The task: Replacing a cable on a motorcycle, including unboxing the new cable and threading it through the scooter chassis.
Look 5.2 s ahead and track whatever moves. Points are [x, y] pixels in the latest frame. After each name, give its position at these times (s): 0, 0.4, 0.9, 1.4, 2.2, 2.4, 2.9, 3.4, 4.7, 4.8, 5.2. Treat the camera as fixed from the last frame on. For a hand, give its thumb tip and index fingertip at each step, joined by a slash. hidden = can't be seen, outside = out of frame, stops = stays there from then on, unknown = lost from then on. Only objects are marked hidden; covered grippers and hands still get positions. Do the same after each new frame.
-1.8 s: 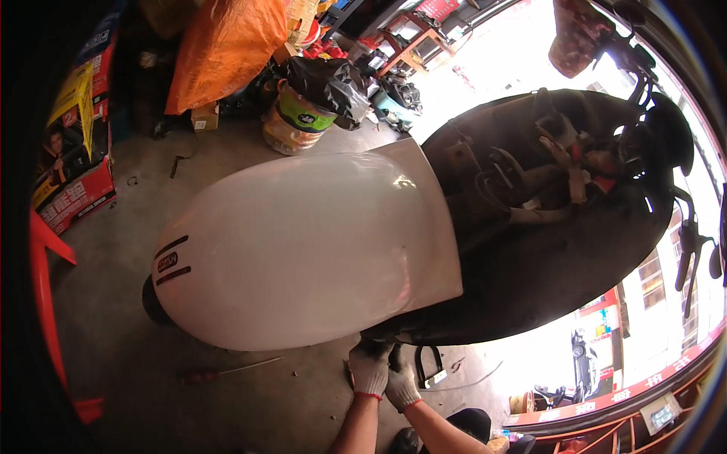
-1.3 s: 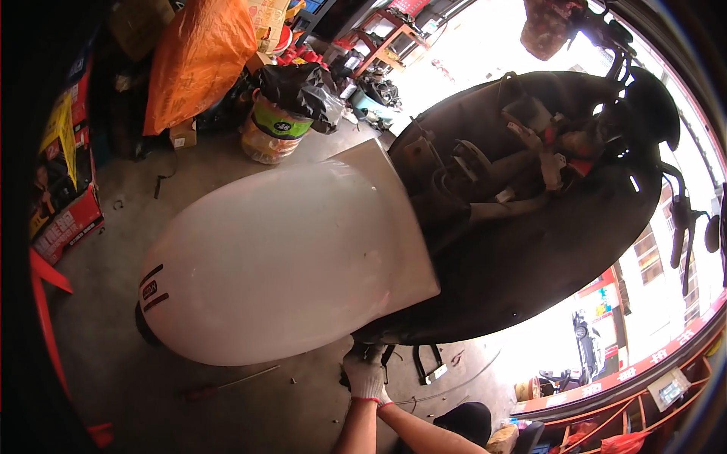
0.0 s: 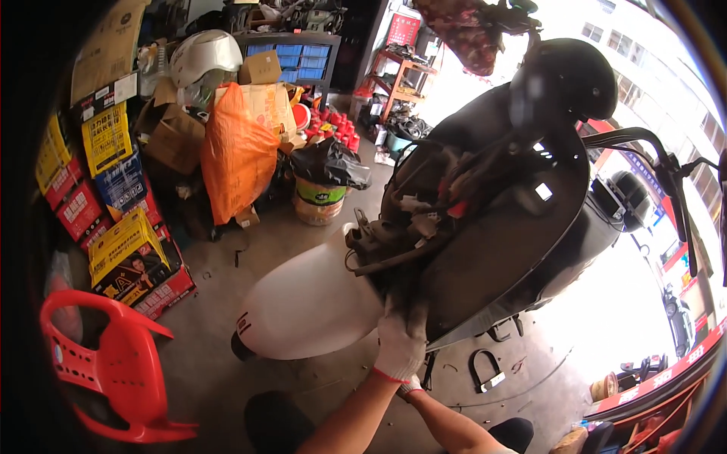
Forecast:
long black brake cable: [460, 406] [458, 408] [458, 407] [461, 404] [455, 407] [451, 405] [453, 406] [451, 402] [417, 394] [416, 395] [405, 391]
left hand: [420, 301]/[410, 279] [410, 292]/[403, 277] [416, 298]/[413, 279] [415, 278]/[413, 263] [410, 275]/[419, 252] [407, 275]/[417, 251] [410, 276]/[422, 256] [410, 275]/[420, 253] [384, 281]/[369, 256] [393, 255]/[378, 230] [494, 151]/[482, 133]
right hand: [390, 373]/[389, 371] [385, 376]/[382, 374] [386, 373]/[386, 372] [386, 365]/[385, 364] [381, 370]/[380, 363] [379, 373]/[379, 365] [386, 366]/[386, 362] [383, 361]/[386, 354] [365, 355]/[364, 355] [364, 355]/[363, 355] [360, 357]/[357, 356]

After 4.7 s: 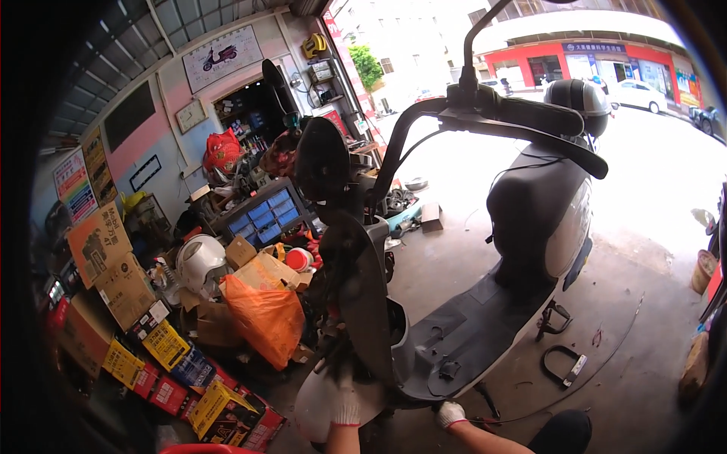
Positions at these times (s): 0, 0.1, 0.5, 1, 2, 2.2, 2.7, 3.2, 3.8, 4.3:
long black brake cable: [500, 421] [500, 422] [488, 423] [495, 423] [472, 424] [460, 425] [457, 432] [457, 433] [461, 429] [453, 414]
left hand: [353, 364]/[342, 351] [328, 351]/[320, 338] [345, 248]/[341, 235] [364, 250]/[375, 234] [360, 241]/[366, 237] [361, 239]/[366, 234] [363, 238]/[365, 224] [366, 237]/[371, 221] [358, 243]/[363, 226] [391, 402]/[392, 393]
right hand: [435, 410]/[436, 410] [435, 410]/[435, 410] [430, 413]/[431, 413] [429, 413]/[430, 413] [436, 399]/[437, 407] [445, 294]/[437, 296] [390, 220]/[379, 199] [395, 224]/[383, 203] [367, 212]/[363, 213] [377, 214]/[371, 209]

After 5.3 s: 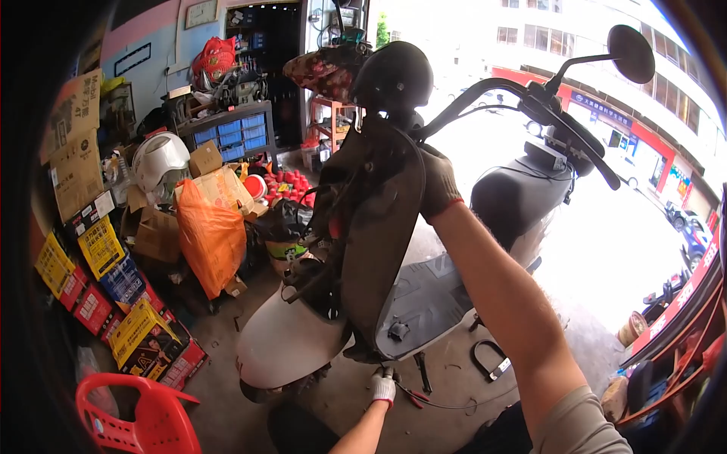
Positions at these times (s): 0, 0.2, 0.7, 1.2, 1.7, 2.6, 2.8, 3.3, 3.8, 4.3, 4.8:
long black brake cable: [403, 388] [400, 395] [399, 395] [404, 395] [404, 387] [404, 393] [401, 395] [395, 388] [402, 386] [430, 393] [440, 393]
left hand: [389, 366]/[391, 371] [388, 371]/[388, 376] [387, 368]/[389, 374] [389, 366]/[392, 370] [383, 361]/[385, 364] [384, 358]/[389, 362] [384, 365]/[388, 369] [380, 356]/[385, 361] [384, 361]/[384, 365] [469, 188]/[485, 160] [499, 140]/[498, 132]
right hand: [403, 146]/[394, 145] [402, 143]/[393, 144] [401, 144]/[394, 147] [401, 152]/[391, 149] [441, 143]/[443, 135] [459, 85]/[461, 96] [463, 85]/[465, 94] [514, 72]/[514, 75] [552, 70]/[554, 68] [572, 125]/[568, 128] [547, 153]/[535, 151]

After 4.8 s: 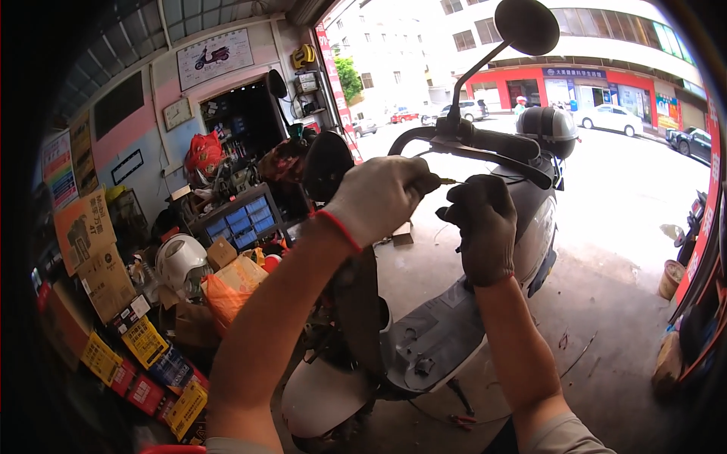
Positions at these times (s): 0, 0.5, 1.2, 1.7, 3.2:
left hand: [425, 189]/[425, 180] [415, 176]/[400, 182] [417, 167]/[400, 179] [420, 166]/[407, 171] [397, 154]/[406, 147]
right hand: [471, 182]/[463, 183] [448, 161]/[435, 162] [465, 151]/[443, 150] [466, 139]/[446, 141] [467, 138]/[450, 142]

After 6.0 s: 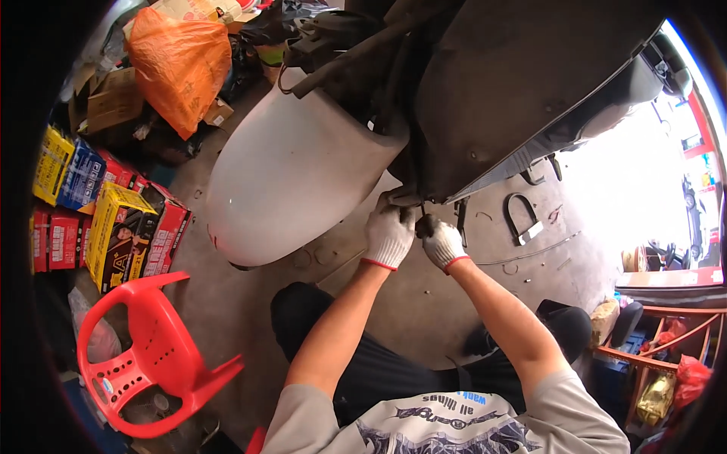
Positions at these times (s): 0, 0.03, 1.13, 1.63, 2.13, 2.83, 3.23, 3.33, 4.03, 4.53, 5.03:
long black brake cable: [423, 209] [424, 209] [440, 240] [471, 263] [481, 259] [469, 251] [441, 228] [442, 227] [442, 201] [453, 195] [459, 192]
left hand: [410, 206]/[401, 199] [409, 206]/[401, 198] [430, 222]/[432, 221] [447, 204]/[446, 194] [454, 196]/[454, 193] [446, 192]/[450, 190] [427, 201]/[434, 191] [416, 201]/[430, 191] [414, 193]/[419, 185] [416, 194]/[426, 184] [412, 194]/[425, 177]
right hand: [419, 232]/[423, 225] [422, 229]/[425, 225] [475, 218]/[471, 219] [500, 186]/[488, 189] [503, 180]/[489, 177] [469, 234]/[465, 225] [446, 238]/[446, 235] [453, 237]/[449, 243] [454, 206]/[452, 207] [462, 196]/[459, 197] [461, 192]/[458, 190]

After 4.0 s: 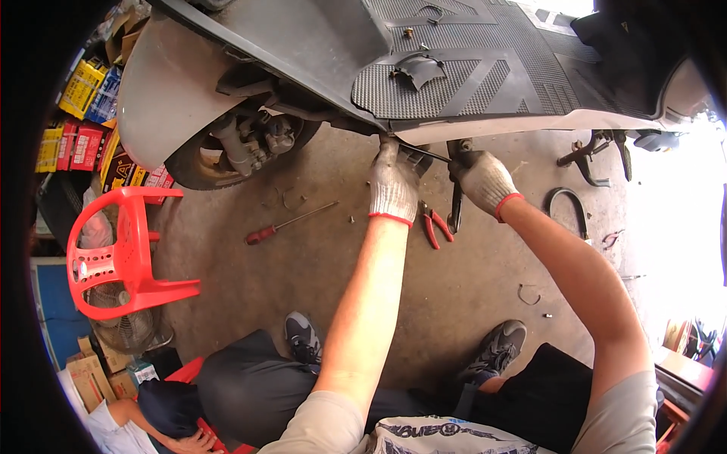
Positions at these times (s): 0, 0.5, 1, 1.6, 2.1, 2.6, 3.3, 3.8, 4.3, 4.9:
long black brake cable: [434, 155] [450, 147] [458, 144] [471, 138] [476, 137] [480, 136] [484, 137] [484, 139] [515, 134] [510, 138]
left hand: [381, 129]/[404, 126] [380, 129]/[410, 125] [374, 129]/[409, 114] [396, 131]/[416, 119] [396, 138]/[405, 129] [403, 129]/[414, 121] [410, 131]/[410, 122] [406, 137]/[402, 123] [414, 137]/[409, 122] [406, 132]/[405, 122]
right hand: [454, 168]/[456, 172] [464, 153]/[465, 157] [462, 146]/[463, 144] [475, 142]/[476, 139] [480, 138]/[478, 132] [485, 135]/[483, 128] [490, 131]/[488, 128] [499, 142]/[494, 141] [529, 137]/[521, 144] [530, 142]/[521, 150]

